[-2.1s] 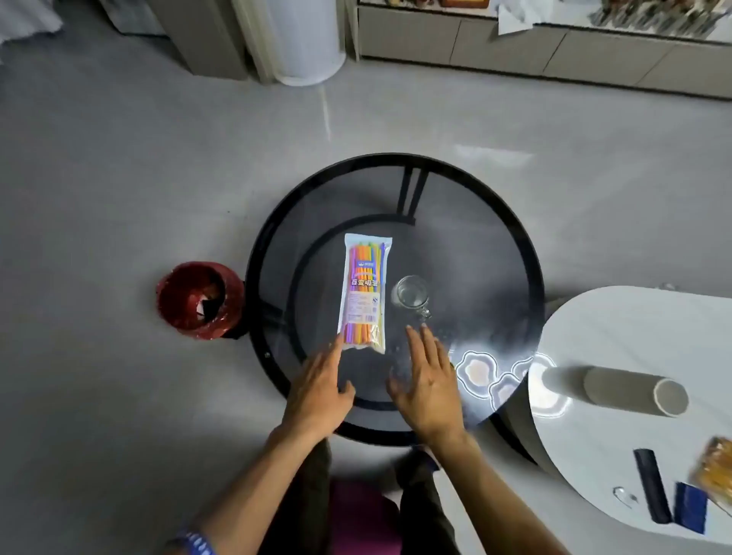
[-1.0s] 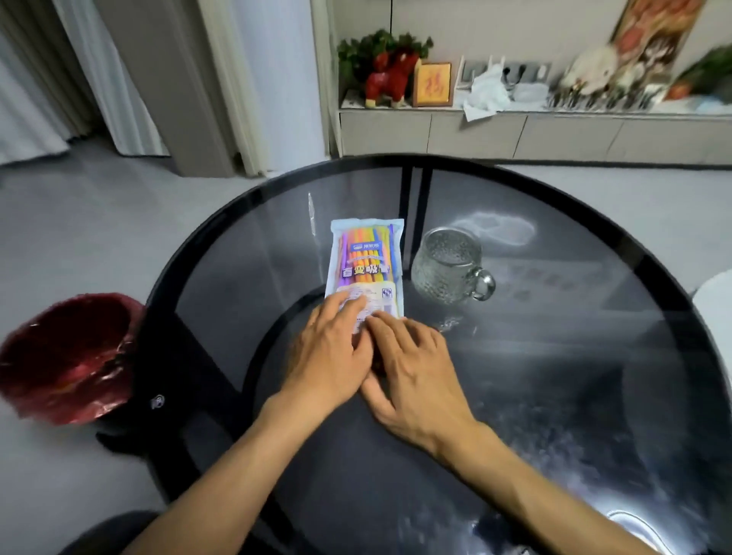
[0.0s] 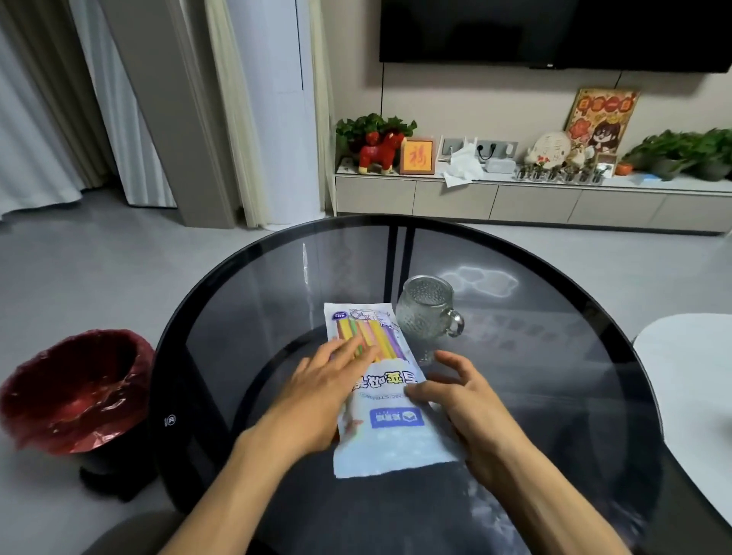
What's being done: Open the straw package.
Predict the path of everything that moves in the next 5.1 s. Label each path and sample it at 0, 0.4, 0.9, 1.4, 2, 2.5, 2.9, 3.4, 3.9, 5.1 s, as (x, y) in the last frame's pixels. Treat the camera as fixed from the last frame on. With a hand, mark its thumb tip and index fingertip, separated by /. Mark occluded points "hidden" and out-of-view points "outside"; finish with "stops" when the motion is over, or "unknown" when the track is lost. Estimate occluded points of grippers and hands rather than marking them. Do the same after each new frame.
plastic straw package: (380, 383) (381, 363) (369, 341) (390, 322) (400, 316) (399, 312) (402, 311) (399, 308) (395, 311) (371, 347)
left hand: (357, 409)/(376, 348) (405, 446)/(403, 408) (391, 415)/(375, 396) (391, 404)/(383, 380) (396, 395)/(397, 365) (395, 387)/(395, 365) (392, 385)/(401, 362) (387, 379)/(391, 372) (377, 369)/(385, 366) (346, 374)/(342, 367)
right hand: (404, 391)/(422, 353) (402, 388)/(418, 378) (396, 422)/(391, 387) (391, 397)/(404, 373) (405, 384)/(410, 377) (401, 371)/(400, 375) (392, 374)/(400, 382) (393, 378)/(402, 387) (406, 372)/(426, 391) (419, 379)/(414, 383)

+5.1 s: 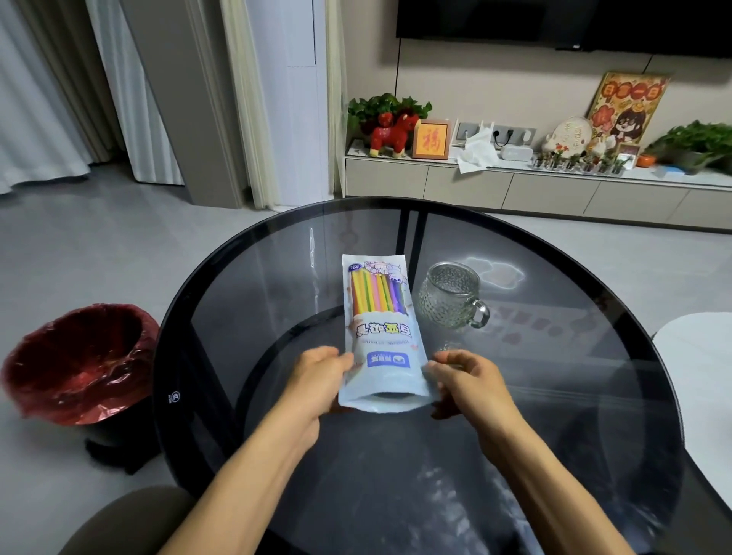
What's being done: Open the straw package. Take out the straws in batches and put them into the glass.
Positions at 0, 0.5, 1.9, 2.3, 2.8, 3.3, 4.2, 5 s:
plastic straw package: (382, 332) (396, 234) (336, 307) (325, 303) (297, 298) stops
bunch of purple, blue and pink straws: hidden hidden (427, 360) (444, 356) (535, 303) (529, 365) (465, 321) (517, 251)
left hand: (353, 359)/(349, 352) (349, 324)/(370, 314) (389, 388)/(395, 344) (386, 374)/(386, 334) (371, 351)/(367, 318) (399, 347)/(413, 315) (428, 434)/(450, 434) (388, 346)/(395, 340)
right hand: (429, 367)/(424, 370) (436, 334)/(427, 326) (411, 361)/(424, 382) (440, 366)/(452, 366) (561, 341)/(567, 375) (482, 362)/(483, 400) (425, 354)/(413, 344) (490, 260)/(496, 258)

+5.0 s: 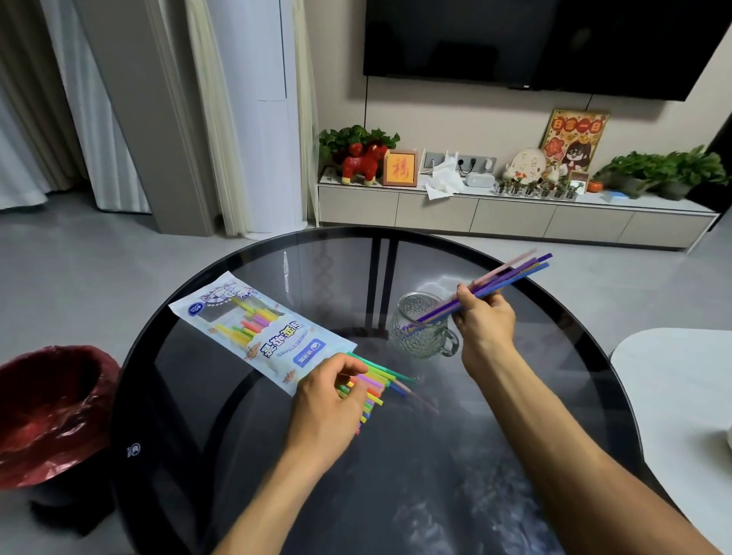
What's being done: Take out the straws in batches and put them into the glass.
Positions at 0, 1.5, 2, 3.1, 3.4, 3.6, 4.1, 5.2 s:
plastic straw package: (263, 332) (276, 335) stops
bunch of purple, blue and pink straws: (475, 293) (505, 291) stops
bunch of green, blue and yellow straws: hidden (433, 387) (480, 324) (431, 333) (427, 345) (449, 336) (490, 282) (493, 297)
left hand: (360, 382)/(368, 375) (357, 399)/(366, 362) (369, 396)/(348, 333) (422, 393)/(431, 394) (423, 425)/(424, 413) (418, 414)/(403, 394) (369, 367)/(371, 357) (369, 407)/(365, 361)
right hand: (457, 291)/(462, 289) (462, 390)/(474, 410) (471, 361)/(472, 387) (402, 349)/(383, 334) (397, 370)/(383, 359) (425, 336)/(415, 323) (475, 274)/(477, 268) (450, 398)/(449, 394)

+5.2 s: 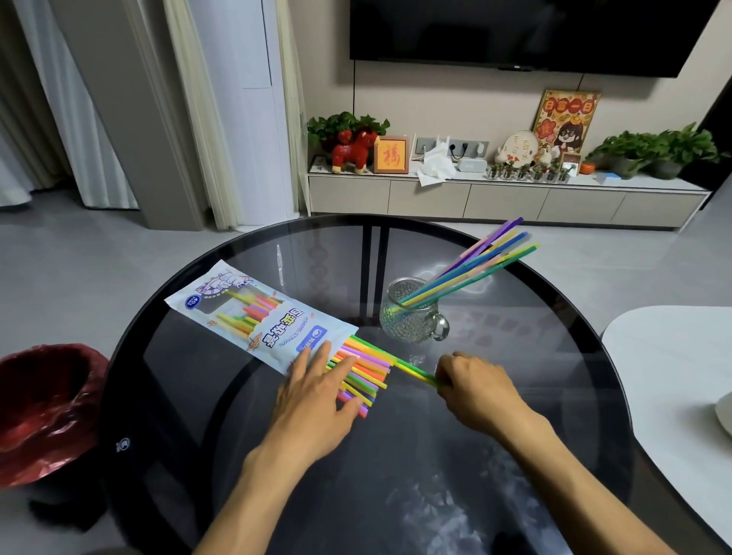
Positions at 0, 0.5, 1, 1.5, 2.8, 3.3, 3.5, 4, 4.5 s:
plastic straw package: (262, 319) (288, 324) (280, 322) (265, 320) stops
bunch of yellow and green straws: (400, 364) (384, 367) (410, 354) (470, 305) (404, 322) (476, 249) (457, 268) (471, 271) (471, 271)
left hand: (359, 393)/(355, 348) (373, 412)/(370, 361) (371, 402)/(363, 352) (364, 385)/(344, 327) (380, 434)/(412, 419) (349, 368)/(362, 352) (349, 368)/(363, 351) (346, 364)/(361, 357) (374, 396)/(365, 356)
right hand: (441, 382)/(441, 378) (384, 366)/(400, 379) (436, 361)/(454, 374) (482, 350)/(483, 372) (382, 356)/(371, 347) (464, 250)/(461, 249) (447, 263)/(443, 270) (449, 285)/(443, 301) (440, 365)/(438, 361)

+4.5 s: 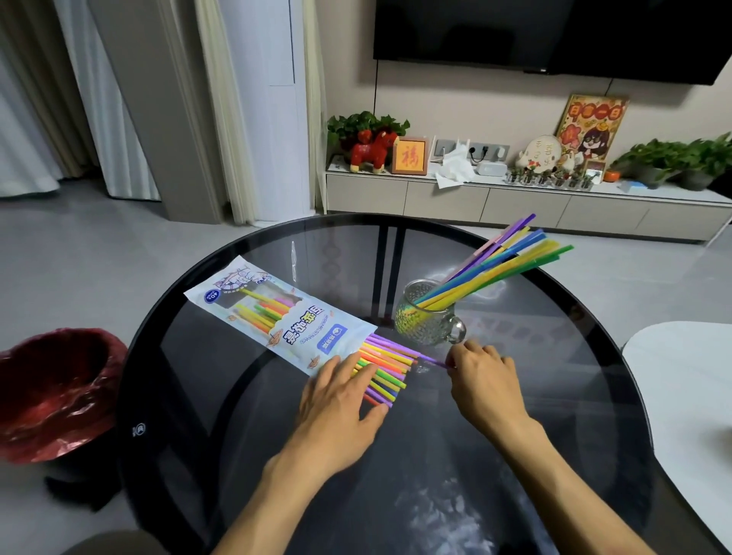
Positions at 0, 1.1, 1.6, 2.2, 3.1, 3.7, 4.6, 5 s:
plastic straw package: (281, 317) (318, 322) (291, 316) (279, 311) stops
bunch of red, purple and orange straws: hidden (384, 363) (412, 352) (411, 321) (421, 331) (445, 322) (437, 340) (479, 303)
left hand: (386, 398)/(378, 356) (375, 413)/(394, 372) (388, 400)/(379, 357) (372, 379)/(379, 314) (402, 401)/(417, 405) (378, 397)/(409, 374) (411, 404)/(421, 418) (379, 362)/(390, 353)
right hand: (454, 370)/(451, 365) (395, 369)/(411, 377) (444, 371)/(454, 378) (428, 372)/(431, 393) (411, 351)/(392, 326) (437, 319)/(429, 313) (410, 359)/(402, 356) (461, 292)/(454, 293)

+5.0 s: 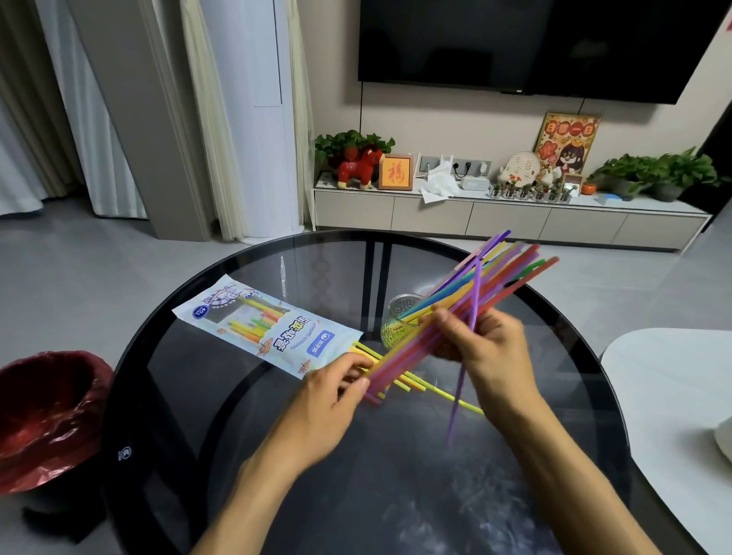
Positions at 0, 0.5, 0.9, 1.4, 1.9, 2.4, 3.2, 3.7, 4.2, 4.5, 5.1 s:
plastic straw package: (268, 328) (268, 328) (268, 328) (268, 328) (268, 328) (268, 328) (268, 328) (268, 328) (273, 335) (277, 341) (282, 341)
bunch of red, purple and orange straws: (457, 317) (453, 286) (513, 287) (403, 360) (436, 333) (504, 287) (457, 291) stops
single yellow straw: (429, 386) (429, 386) (429, 386) (429, 386) (429, 386) (429, 386) (429, 386) (429, 386) (428, 381) (446, 396) (484, 427)
left hand: (365, 377)/(375, 368) (397, 419)/(394, 397) (344, 352)/(356, 352) (401, 428)/(415, 427) (389, 397)/(399, 391) (343, 377)/(356, 370) (355, 377)/(368, 372) (357, 385)/(363, 372) (361, 413)/(351, 377) (366, 421)/(351, 364) (366, 420)/(353, 371)
right hand: (441, 308)/(434, 309) (457, 273)/(446, 274) (511, 271)/(503, 272) (391, 365)/(376, 358) (416, 336)/(399, 330) (482, 275)/(478, 265) (442, 285)/(440, 293) (439, 296)/(449, 332) (437, 383)/(438, 378) (390, 388)/(398, 382) (407, 387)/(412, 382)

